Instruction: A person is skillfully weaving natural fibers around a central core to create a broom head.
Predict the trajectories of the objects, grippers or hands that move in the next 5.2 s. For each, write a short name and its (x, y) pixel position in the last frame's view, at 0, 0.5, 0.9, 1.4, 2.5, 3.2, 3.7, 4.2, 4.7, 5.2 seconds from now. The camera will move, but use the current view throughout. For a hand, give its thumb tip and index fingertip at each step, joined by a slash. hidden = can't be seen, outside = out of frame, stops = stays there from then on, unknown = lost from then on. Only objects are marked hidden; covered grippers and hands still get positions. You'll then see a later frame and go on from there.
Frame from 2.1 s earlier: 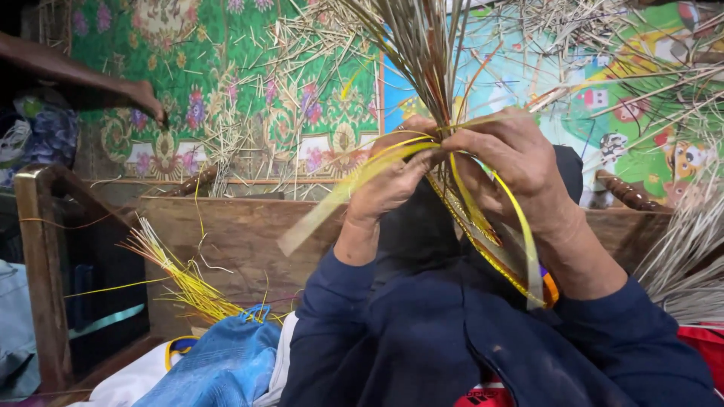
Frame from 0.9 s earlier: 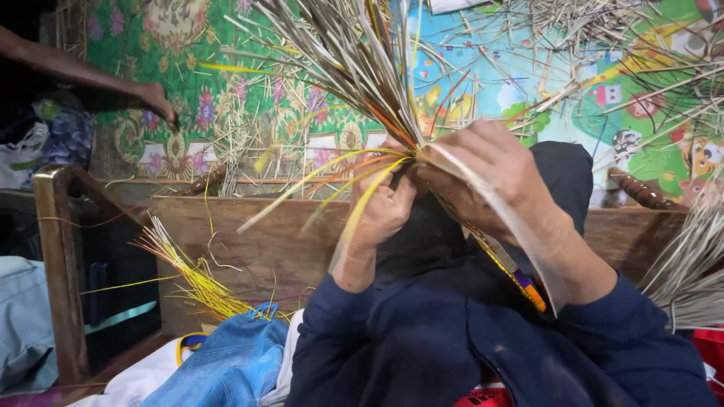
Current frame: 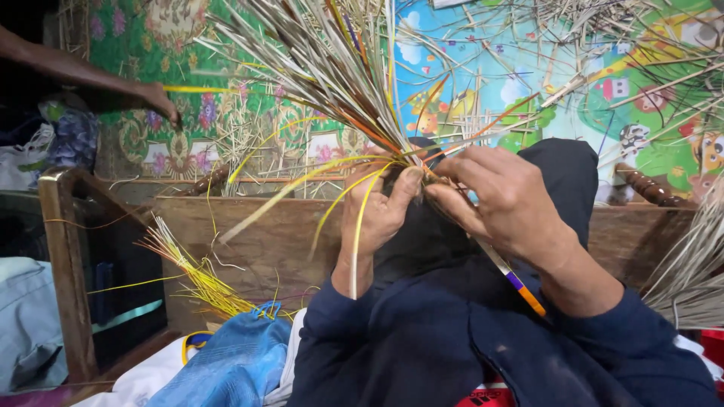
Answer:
woven straw fan with a bundle of loose fiber ends: (421, 170) (413, 156) (431, 150) (442, 145) (461, 144) (464, 150) (459, 135) (453, 154) (440, 156) (420, 159)
left hand: (416, 169)/(418, 160) (407, 153)/(413, 141) (421, 143)/(442, 127) (435, 135)/(438, 139) (451, 136)/(462, 128) (466, 143)/(465, 140) (453, 121)/(469, 102) (446, 148)/(459, 145) (434, 148)/(441, 143) (414, 160)/(413, 161)
right hand: (431, 188)/(439, 177) (429, 185)/(410, 176) (542, 138)/(559, 122) (445, 140)/(446, 113) (474, 128)/(473, 109) (478, 173)/(466, 161) (553, 193)/(592, 109) (476, 178)/(478, 137) (446, 166)/(440, 163) (429, 174)/(413, 160)

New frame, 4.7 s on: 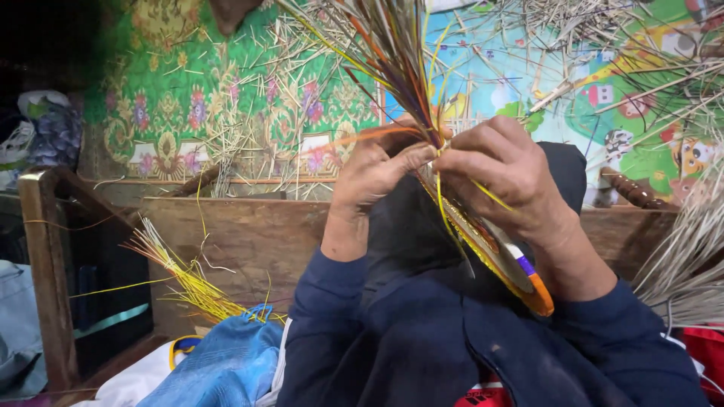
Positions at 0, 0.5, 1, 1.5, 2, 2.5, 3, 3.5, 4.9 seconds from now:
woven straw fan with a bundle of loose fiber ends: (439, 156) (419, 159) (405, 166) (415, 171) (413, 171) (425, 146) (425, 152) (421, 150) (422, 158)
left hand: (433, 148)/(439, 143) (413, 160)/(412, 160) (405, 168)/(409, 160) (408, 164)/(414, 156) (405, 163)/(410, 156) (409, 133)/(421, 132) (428, 155)/(423, 146) (421, 143)/(417, 148) (417, 158)/(401, 174)
right hand: (446, 165)/(439, 163) (430, 173)/(414, 159) (403, 168)/(403, 151) (433, 189)/(419, 182) (426, 166)/(419, 173) (523, 166)/(472, 156) (440, 172)/(437, 145) (425, 170)/(429, 124) (433, 164)/(408, 149)

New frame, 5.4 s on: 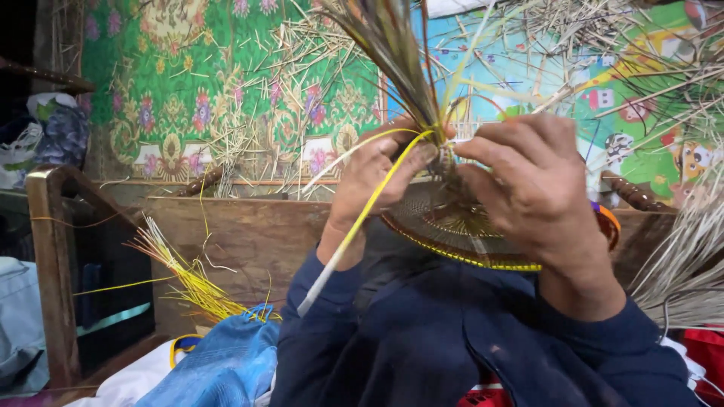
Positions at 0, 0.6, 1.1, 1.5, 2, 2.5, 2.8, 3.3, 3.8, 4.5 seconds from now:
woven straw fan with a bundle of loose fiber ends: (445, 154) (451, 158) (449, 159) (449, 159) (451, 157) (453, 156) (450, 157) (450, 155) (440, 158) (405, 157)
left hand: (435, 149)/(443, 136) (439, 154)/(447, 143) (444, 149)/(449, 151) (440, 148)/(444, 142) (442, 149)/(450, 139) (445, 152)/(450, 141) (452, 156)/(446, 164) (447, 152)/(463, 146) (431, 156)/(434, 152) (402, 161)/(395, 167)
right hand: (457, 161)/(462, 146) (445, 155)/(454, 145) (460, 187)/(457, 170) (459, 166)/(447, 168) (474, 161)/(467, 173) (454, 151)/(457, 146) (455, 146)/(474, 124) (456, 186)/(455, 185) (502, 201)/(494, 184) (401, 142)/(407, 146)

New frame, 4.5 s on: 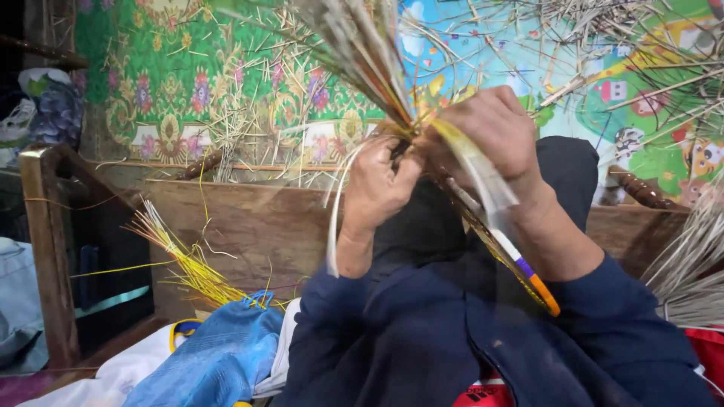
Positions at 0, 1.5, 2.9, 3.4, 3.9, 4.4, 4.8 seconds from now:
woven straw fan with a bundle of loose fiber ends: (421, 145) (452, 116) (472, 128) (475, 127) stops
left hand: (416, 149)/(408, 154) (441, 99)/(459, 85) (468, 119)/(473, 112) (473, 119)/(480, 110) (469, 119)/(470, 115) (473, 117)/(473, 124) (476, 118)/(469, 131)
right hand: (420, 128)/(426, 133) (467, 127)/(487, 93) (479, 115)/(487, 101) (481, 107)/(494, 100) (502, 104)/(495, 107) (489, 108)/(494, 102) (490, 104)/(487, 111)

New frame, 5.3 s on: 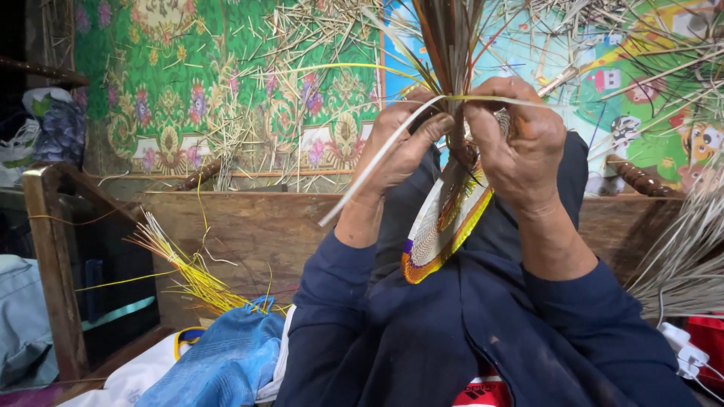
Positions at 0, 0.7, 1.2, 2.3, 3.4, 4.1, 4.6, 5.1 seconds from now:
woven straw fan with a bundle of loose fiber ends: (456, 122) (444, 119) (445, 125) (434, 140) (435, 143) (409, 153) (401, 157) (414, 154)
left hand: (454, 118)/(453, 124) (448, 108)/(448, 113) (431, 139)/(434, 121) (435, 125)/(428, 147) (435, 147)/(451, 141) (404, 158)/(408, 143) (392, 164)/(394, 148) (411, 149)/(403, 151)
right hand: (478, 100)/(474, 94) (443, 156)/(440, 156) (465, 121)/(441, 107) (436, 152)/(432, 157) (508, 242)/(483, 197) (423, 172)/(403, 144) (401, 164)/(387, 161) (419, 162)/(411, 163)

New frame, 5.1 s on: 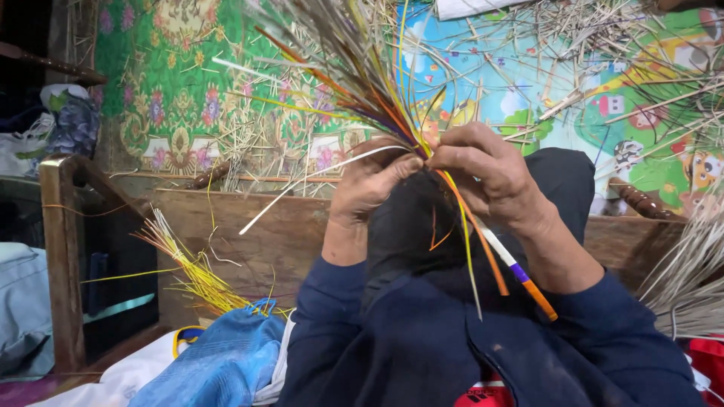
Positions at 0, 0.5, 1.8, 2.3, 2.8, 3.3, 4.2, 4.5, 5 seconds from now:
woven straw fan with a bundle of loose fiber ends: (430, 161) (435, 160) (416, 166) (419, 156) (436, 142) (428, 148) (425, 142) (434, 144) (456, 145)
left hand: (427, 156)/(419, 158) (422, 162)/(422, 167) (405, 161)/(412, 147) (411, 157)/(409, 165) (429, 142)/(435, 131) (421, 144)/(414, 153) (427, 151)/(417, 159) (423, 134)/(436, 124) (443, 151)/(449, 144)
right hand: (435, 167)/(428, 168) (436, 159)/(423, 164) (420, 175)/(426, 166) (423, 171)/(414, 170) (444, 162)/(451, 130) (422, 146)/(428, 126) (439, 148)/(415, 129) (467, 151)/(466, 119) (460, 152)/(466, 129)

